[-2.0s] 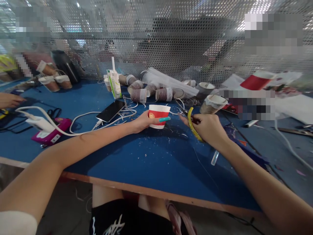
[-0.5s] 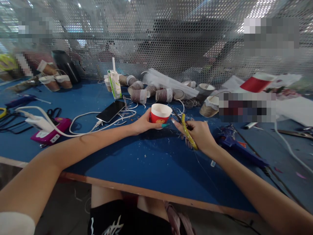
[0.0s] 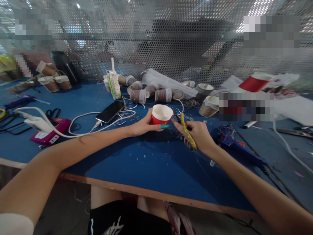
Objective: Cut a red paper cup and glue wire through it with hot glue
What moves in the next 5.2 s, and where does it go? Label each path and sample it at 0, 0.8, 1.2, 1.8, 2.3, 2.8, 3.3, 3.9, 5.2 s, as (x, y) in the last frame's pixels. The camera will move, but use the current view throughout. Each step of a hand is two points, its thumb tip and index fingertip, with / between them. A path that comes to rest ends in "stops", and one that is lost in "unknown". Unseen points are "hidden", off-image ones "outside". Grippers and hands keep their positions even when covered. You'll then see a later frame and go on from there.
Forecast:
red paper cup: (161, 116) (165, 124) (164, 124) (164, 125) (164, 125) (165, 126) stops
scissors with yellow and red handles: (183, 125) (185, 124) (189, 123) (189, 123) (189, 122) (190, 123) (189, 122) (189, 123) (185, 123)
left hand: (164, 129)/(164, 108) (165, 137)/(169, 112) (165, 138)/(165, 117) (164, 140)/(164, 117) (163, 139)/(166, 117) (161, 140)/(170, 119) (165, 141)/(171, 120) (162, 141)/(174, 125) (161, 142)/(173, 126)
right hand: (172, 121)/(186, 135) (175, 120)/(189, 132) (184, 125)/(196, 129) (187, 126)/(194, 129) (186, 126)/(195, 129) (186, 128)/(196, 130) (185, 126)/(192, 127) (183, 126)/(192, 128) (183, 126)/(189, 126)

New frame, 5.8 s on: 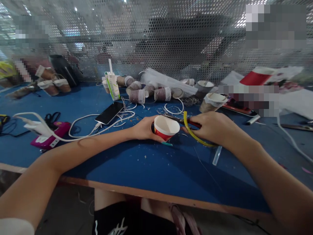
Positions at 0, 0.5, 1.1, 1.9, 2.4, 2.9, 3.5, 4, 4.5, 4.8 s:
right hand: (183, 126)/(190, 127) (183, 126)/(191, 128) (183, 125)/(190, 128) (183, 126)/(189, 128) (189, 121)/(198, 127) (188, 130)/(193, 128) (187, 130)/(193, 130) (187, 131)/(192, 131) (184, 130)/(191, 130) (185, 129)/(192, 130)

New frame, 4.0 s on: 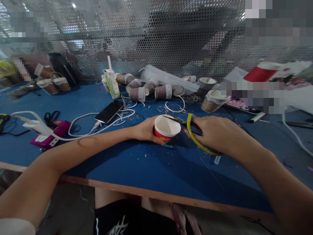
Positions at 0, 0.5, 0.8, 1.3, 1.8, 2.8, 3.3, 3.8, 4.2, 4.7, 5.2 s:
scissors with yellow and red handles: (189, 124) (189, 123) (189, 124) (188, 123) (186, 123) (186, 123) (185, 122) stops
left hand: (166, 146)/(173, 121) (165, 147)/(173, 122) (165, 147)/(173, 123) (163, 145)/(173, 124) (162, 146)/(173, 123) (162, 148)/(175, 123) (161, 147)/(175, 126) (163, 148)/(172, 119) (163, 147)/(167, 123) (160, 148)/(171, 123) (158, 149)/(174, 128)
right hand: (188, 129)/(194, 129) (186, 128)/(193, 128) (187, 127)/(194, 129) (186, 126)/(192, 127) (182, 125)/(191, 127) (183, 124)/(190, 128) (185, 125)/(189, 126) (182, 125)/(187, 129) (184, 125)/(188, 128) (183, 125)/(189, 129) (185, 126)/(186, 129)

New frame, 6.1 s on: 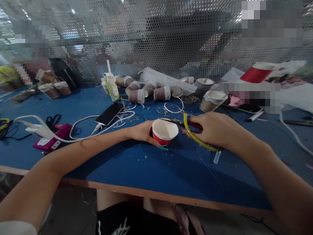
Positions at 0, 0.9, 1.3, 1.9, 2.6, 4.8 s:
red paper cup: (164, 132) (164, 132) (164, 132) (165, 132) (165, 133) (148, 108)
scissors with yellow and red handles: (187, 125) (185, 124) (183, 123) (181, 121) (182, 122) (188, 122)
left hand: (161, 148)/(172, 125) (159, 147)/(172, 127) (158, 148)/(172, 129) (159, 147)/(172, 129) (159, 148)/(173, 128) (156, 117)/(149, 98)
right hand: (185, 129)/(191, 129) (179, 126)/(190, 132) (186, 126)/(187, 130) (183, 124)/(186, 127) (188, 125)/(190, 127) unknown

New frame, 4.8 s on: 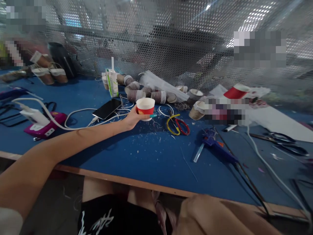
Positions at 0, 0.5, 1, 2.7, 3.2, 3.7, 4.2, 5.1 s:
red paper cup: (145, 108) (143, 108) (141, 107) (156, 119) (156, 118) (158, 119) (162, 117) (161, 118)
left hand: (152, 117)/(147, 99) (151, 112)/(144, 99) (150, 111)/(142, 103) (154, 131)/(156, 108) (155, 132)/(156, 109) (155, 137)/(157, 108) (151, 114)/(153, 100) (133, 104)/(138, 90)

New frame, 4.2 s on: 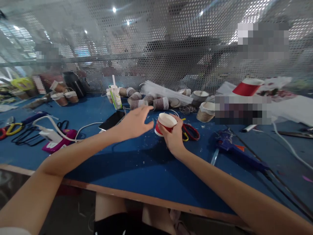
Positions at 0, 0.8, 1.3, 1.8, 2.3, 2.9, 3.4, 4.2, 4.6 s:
red paper cup: (165, 124) (164, 125) (173, 120) (172, 119) (159, 123) (156, 122) stops
twine-wrapped cup with wire handle: (138, 104) (136, 107) (141, 115) (139, 123) (141, 130) (144, 135) stops
left hand: (152, 122)/(153, 108) (136, 114)/(139, 100) (143, 123)/(140, 106) (142, 131)/(138, 111) (149, 142)/(141, 116) (150, 149)/(145, 119) (149, 147)/(146, 119) (149, 147)/(142, 122) (150, 149)/(142, 123)
right hand: (157, 122)/(170, 114) (155, 127)/(167, 116) (163, 120)/(179, 112) (165, 118)/(180, 112) (161, 132)/(166, 112) (158, 127)/(164, 136) (158, 127)/(160, 134) (154, 138)/(155, 131) (154, 137)/(157, 133)

